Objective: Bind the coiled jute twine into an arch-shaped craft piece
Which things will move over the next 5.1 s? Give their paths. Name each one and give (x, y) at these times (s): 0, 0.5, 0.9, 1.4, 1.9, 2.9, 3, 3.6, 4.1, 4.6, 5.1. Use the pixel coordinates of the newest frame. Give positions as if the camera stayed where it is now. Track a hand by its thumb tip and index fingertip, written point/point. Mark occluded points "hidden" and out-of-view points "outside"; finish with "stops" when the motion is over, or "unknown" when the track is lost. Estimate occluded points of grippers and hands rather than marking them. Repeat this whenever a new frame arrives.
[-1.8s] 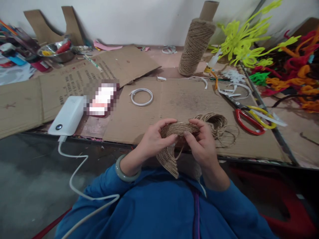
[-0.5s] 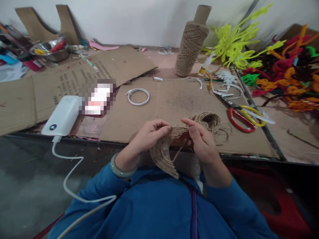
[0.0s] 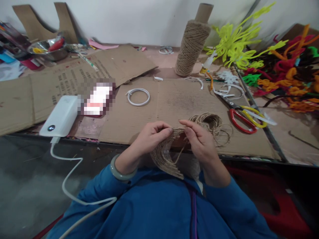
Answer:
arch-shaped jute twine piece: (166, 142) (165, 144) (165, 143) (163, 149) (167, 150) (169, 148) (170, 146) (183, 125) (187, 115) (186, 120) (184, 119)
left hand: (173, 129)/(174, 133) (173, 129)/(175, 129) (173, 129)/(174, 129) (179, 130)/(174, 134) (178, 130)/(175, 134) (182, 128)/(179, 131) (184, 125)/(180, 126) (178, 128)/(178, 127) (175, 125)/(174, 123) (179, 129)/(179, 129) (182, 131)/(178, 127)
right hand: (183, 128)/(177, 126) (186, 131)/(178, 132) (185, 130)/(178, 131) (185, 131)/(178, 129) (185, 131)/(180, 133) (181, 128)/(182, 132) (184, 126)/(185, 131) (202, 124)/(198, 115) (210, 117)/(206, 114) (197, 128)/(200, 109) (196, 127)/(196, 114)

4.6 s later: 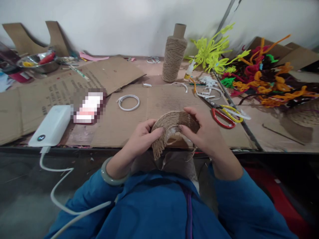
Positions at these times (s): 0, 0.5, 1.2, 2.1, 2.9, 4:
arch-shaped jute twine piece: (170, 120) (170, 119) (169, 124) (170, 117) (161, 102) (152, 100)
left hand: (164, 128)/(165, 128) (167, 131)/(165, 127) (167, 134)/(164, 131) (159, 127)/(159, 125) (151, 121)/(152, 117) (147, 117)/(148, 114)
right hand: (181, 126)/(181, 110) (180, 125)/(179, 114) (179, 129)/(178, 117) (184, 121)/(184, 109) (159, 133)/(153, 127) (160, 138)/(149, 132)

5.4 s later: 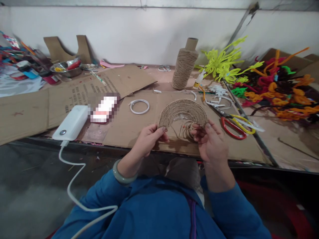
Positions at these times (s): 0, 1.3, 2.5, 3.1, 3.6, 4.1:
arch-shaped jute twine piece: (183, 107) (176, 114) (167, 107) (169, 109) stops
left hand: (166, 126)/(165, 134) (155, 116)/(157, 125) (163, 124)/(160, 124) (167, 128)/(163, 125) stops
right hand: (204, 123)/(203, 120) (193, 133)/(193, 130) (170, 136)/(166, 132) (172, 130)/(168, 130) stops

